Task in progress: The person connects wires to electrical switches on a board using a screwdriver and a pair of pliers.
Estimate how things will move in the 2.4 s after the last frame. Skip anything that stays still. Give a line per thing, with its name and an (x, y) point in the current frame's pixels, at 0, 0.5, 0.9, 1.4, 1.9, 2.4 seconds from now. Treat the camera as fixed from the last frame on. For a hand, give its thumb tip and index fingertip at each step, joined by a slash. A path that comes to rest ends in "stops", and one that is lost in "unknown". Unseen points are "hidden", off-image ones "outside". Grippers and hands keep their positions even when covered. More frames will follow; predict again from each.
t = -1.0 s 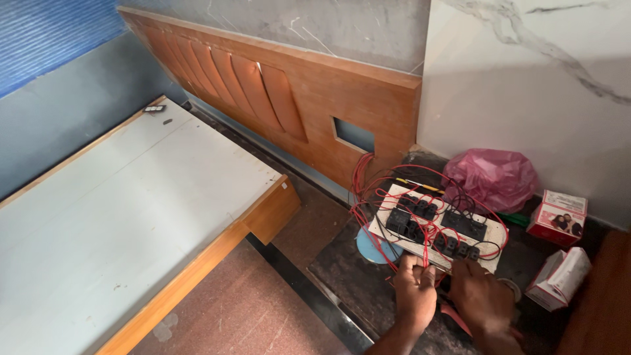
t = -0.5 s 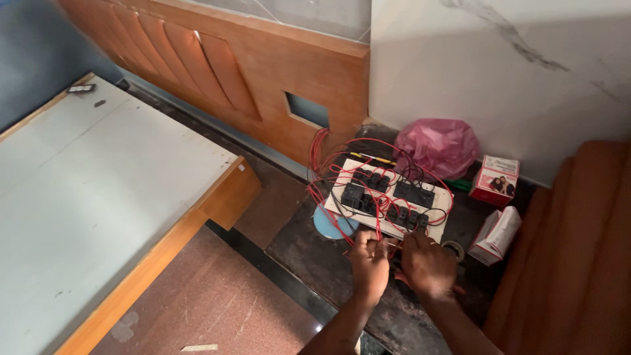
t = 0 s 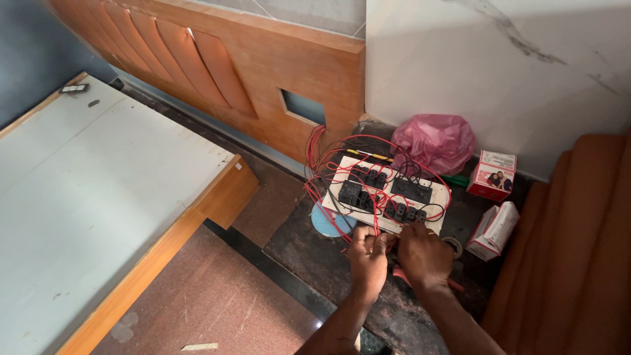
right hand: (406, 235)/(408, 236) (415, 237)/(419, 234) (416, 239)/(420, 232) (414, 246)/(415, 237) (413, 237)/(414, 238) (410, 241)/(414, 241)

